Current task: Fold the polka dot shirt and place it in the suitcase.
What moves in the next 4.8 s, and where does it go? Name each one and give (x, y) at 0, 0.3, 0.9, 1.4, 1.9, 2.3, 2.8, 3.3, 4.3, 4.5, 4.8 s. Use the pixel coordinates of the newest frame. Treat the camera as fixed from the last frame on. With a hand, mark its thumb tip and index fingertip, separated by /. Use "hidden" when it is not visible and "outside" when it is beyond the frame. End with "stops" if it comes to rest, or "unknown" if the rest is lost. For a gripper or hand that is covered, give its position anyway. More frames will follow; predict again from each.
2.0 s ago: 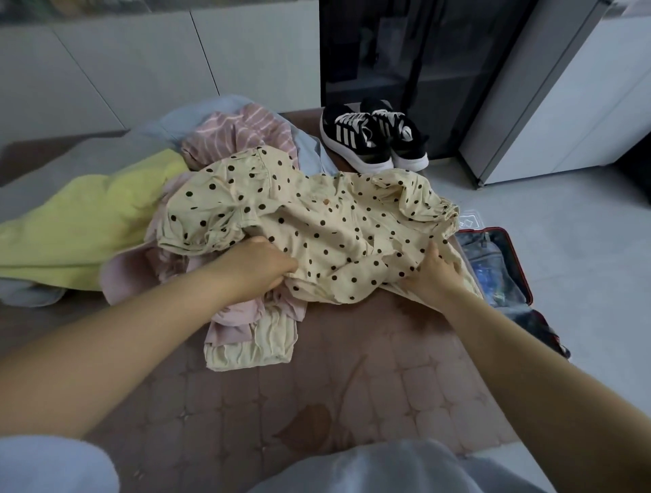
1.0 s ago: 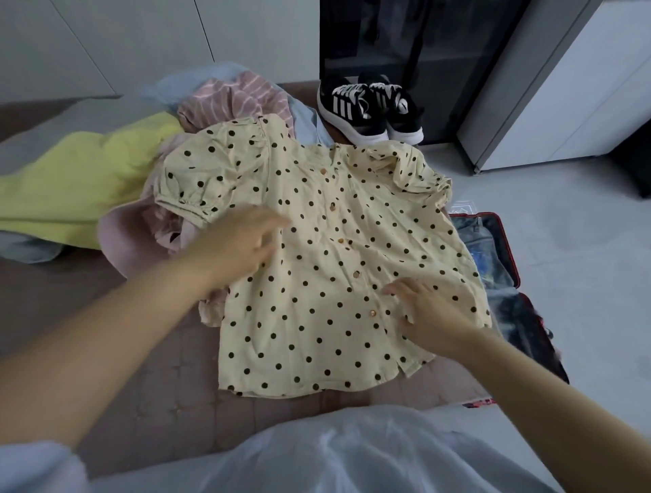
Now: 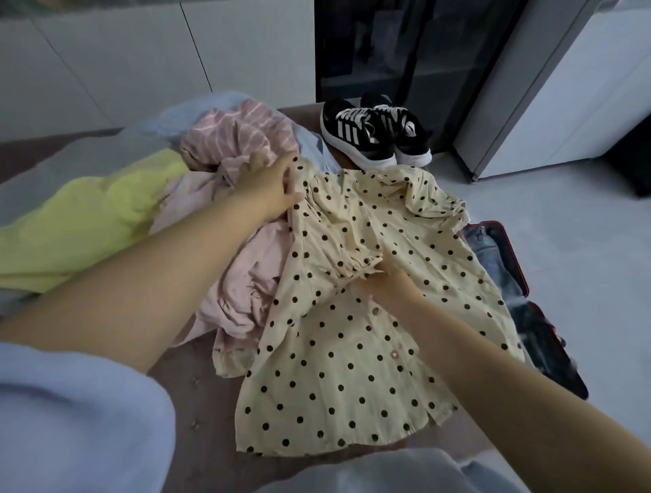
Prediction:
cream polka dot shirt: (361, 305) (369, 309) (364, 292) (360, 298) (354, 295) (355, 283) (355, 280) (368, 293) (368, 305) (371, 304) (364, 302)
left hand: (302, 196)/(291, 153) (330, 194)/(316, 169) (248, 156)/(241, 151) (270, 169)/(250, 140) (251, 185)/(259, 155) (239, 177)/(243, 134) (249, 148)/(244, 124) (322, 350)/(349, 328) (284, 288)/(267, 267) (282, 282)/(269, 278) (271, 279)/(254, 271)
right hand: (355, 282)/(364, 264) (441, 235)/(447, 226) (444, 193)/(444, 197) (384, 218)/(383, 216) (378, 188)/(376, 199) (409, 149)/(412, 160) (423, 153)/(411, 151) (480, 283)/(453, 284) (383, 342)/(382, 329) (305, 415)/(304, 371) (292, 423)/(297, 376)

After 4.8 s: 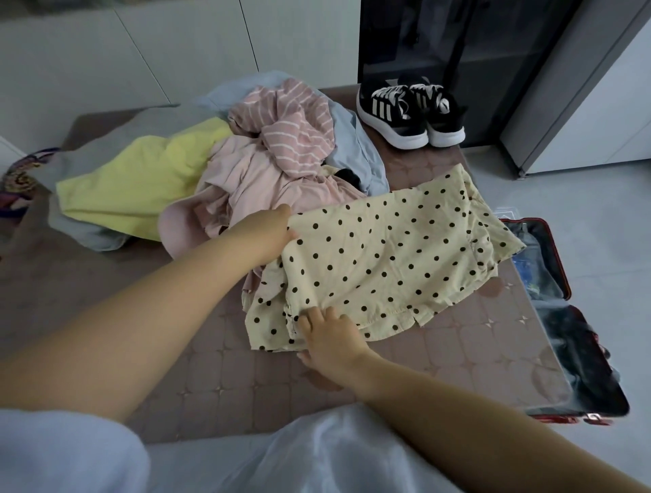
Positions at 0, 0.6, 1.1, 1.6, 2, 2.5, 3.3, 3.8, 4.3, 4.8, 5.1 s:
cream polka dot shirt: (378, 259) (430, 236) (447, 237) (445, 233) (438, 232) (445, 251) (483, 247) (465, 279) (457, 282) (561, 312) outside
left hand: (295, 228)/(281, 222) (370, 143)/(375, 157) (408, 190)/(410, 167) (433, 231)/(434, 202) (394, 222)/(380, 202) (393, 215)/(382, 222) (422, 212)/(443, 191) (384, 277)/(397, 276) (420, 294)/(413, 241) (506, 289)/(487, 255) (598, 304)/(581, 268)
right hand: (304, 360)/(312, 323) (445, 262)/(440, 254) (502, 235)/(522, 244) (448, 235)/(461, 207) (459, 213)/(474, 194) (448, 226)/(458, 214) (515, 242)/(520, 231) (515, 306)/(492, 286) (468, 308)/(513, 271) (573, 320)/(587, 297) outside

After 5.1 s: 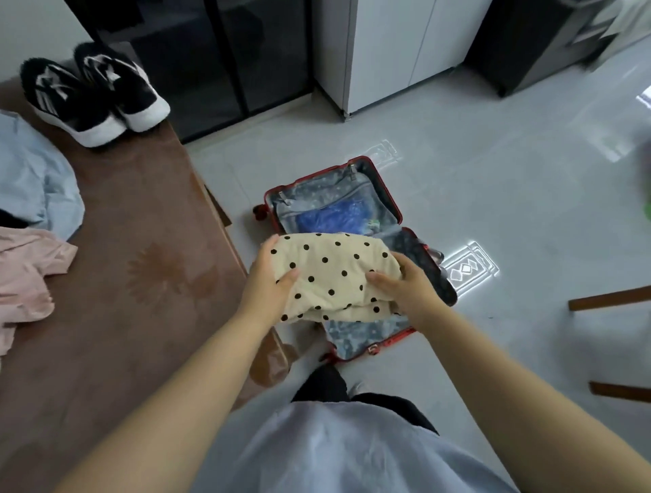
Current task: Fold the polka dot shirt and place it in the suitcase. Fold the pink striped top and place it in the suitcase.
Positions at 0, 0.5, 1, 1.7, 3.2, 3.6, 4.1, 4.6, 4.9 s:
cream polka dot shirt: (332, 276) (407, 282) (380, 267) (371, 263) stops
pink striped top: outside outside outside outside outside outside outside outside (53, 180)
left hand: (295, 265)/(279, 232) (374, 283)/(357, 266) (361, 275)/(351, 256) (382, 276)/(369, 260) outside outside outside outside outside
right hand: (366, 273)/(376, 255) (425, 275)/(434, 264) (393, 260)/(399, 250) (391, 277)/(393, 263) (56, 341)/(61, 298) outside outside outside outside

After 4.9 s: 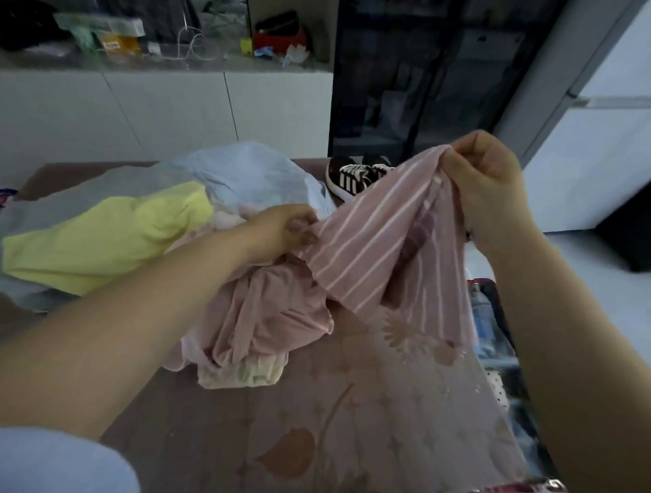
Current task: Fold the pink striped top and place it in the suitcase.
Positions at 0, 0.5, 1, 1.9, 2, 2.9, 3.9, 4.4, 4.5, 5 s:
pink striped top: (397, 244) (342, 374) (350, 375) (323, 288) (321, 287) (351, 296) (318, 287) (323, 288) (329, 295) (317, 300)
left hand: (323, 235)/(318, 230) (321, 260)/(316, 252) (284, 332)/(283, 327) (302, 214)/(316, 190) (319, 277)/(336, 263) (234, 267)/(261, 280) (364, 382)/(367, 344) (331, 312)/(332, 322) (344, 323)/(349, 334) (337, 347)/(333, 351)
right hand: (441, 153)/(445, 162) (432, 282)/(438, 280) (370, 333)/(374, 336) (399, 307)/(403, 298) (378, 339)/(390, 332) (489, 387)/(498, 351) (457, 322)/(465, 306) (458, 314)/(462, 291) (424, 366)/(418, 326) (462, 356)/(471, 360)

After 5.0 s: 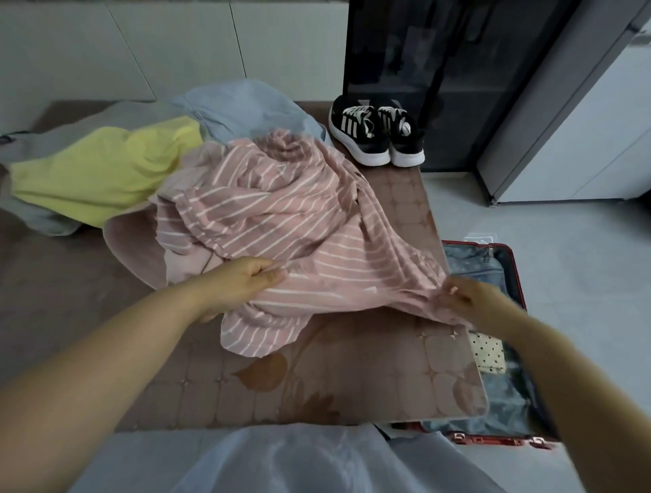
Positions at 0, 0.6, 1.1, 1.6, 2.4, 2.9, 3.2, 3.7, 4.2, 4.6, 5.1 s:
pink striped top: (300, 239) (300, 244) (293, 211) (277, 211) (337, 302) (336, 312) (337, 303) (332, 307) (341, 306) (336, 304) (357, 290)
left hand: (299, 272)/(298, 278) (241, 280)/(234, 289) (232, 167)/(224, 152) (268, 296)/(276, 284) (231, 390)/(257, 383) (262, 213)/(259, 193) (250, 205)/(254, 198) (244, 228)/(243, 192) (250, 258)/(244, 227) (246, 295)/(266, 277) (241, 254)/(275, 232)
right hand: (436, 299)/(445, 304) (505, 285)/(504, 278) (359, 182)/(352, 177) (406, 231)/(399, 225) (458, 349)/(468, 349) (409, 236)/(418, 214) (429, 213)/(432, 210) (371, 277)/(367, 257) (236, 401)/(234, 379) (209, 377)/(202, 358) (405, 317)/(381, 314)

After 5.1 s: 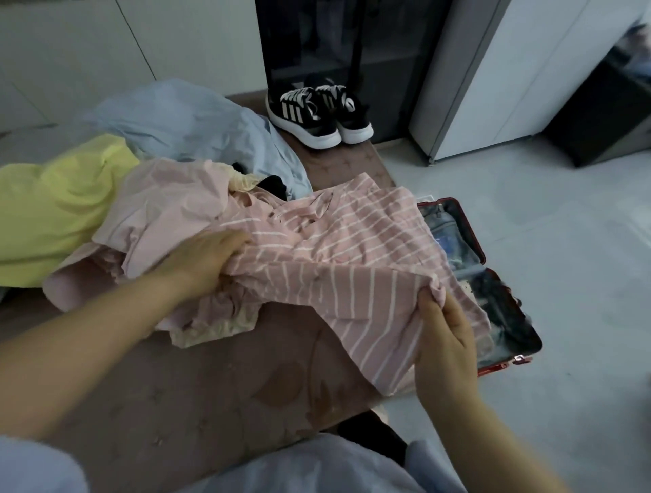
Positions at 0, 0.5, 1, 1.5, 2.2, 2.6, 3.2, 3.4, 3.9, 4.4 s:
pink striped top: (361, 274) (392, 279) (394, 281) (390, 268) (385, 266) (403, 270) (367, 262) (364, 251) stops
left hand: (223, 271)/(253, 239) (375, 163)/(371, 134) (340, 223)/(328, 205) (304, 148)/(296, 152) (402, 366)/(434, 340) (388, 293)/(399, 311) (331, 226)/(307, 220) (322, 198)/(313, 211) (353, 254)/(344, 230) (327, 294)/(328, 250)
right hand: (422, 287)/(402, 291) (465, 329)/(477, 319) (489, 323)/(497, 334) (501, 323)/(509, 313) (472, 348)/(450, 329) (454, 314)/(466, 317) (400, 250)/(421, 218) (414, 241)/(406, 218) (377, 264)/(383, 240) (388, 297)/(381, 263)

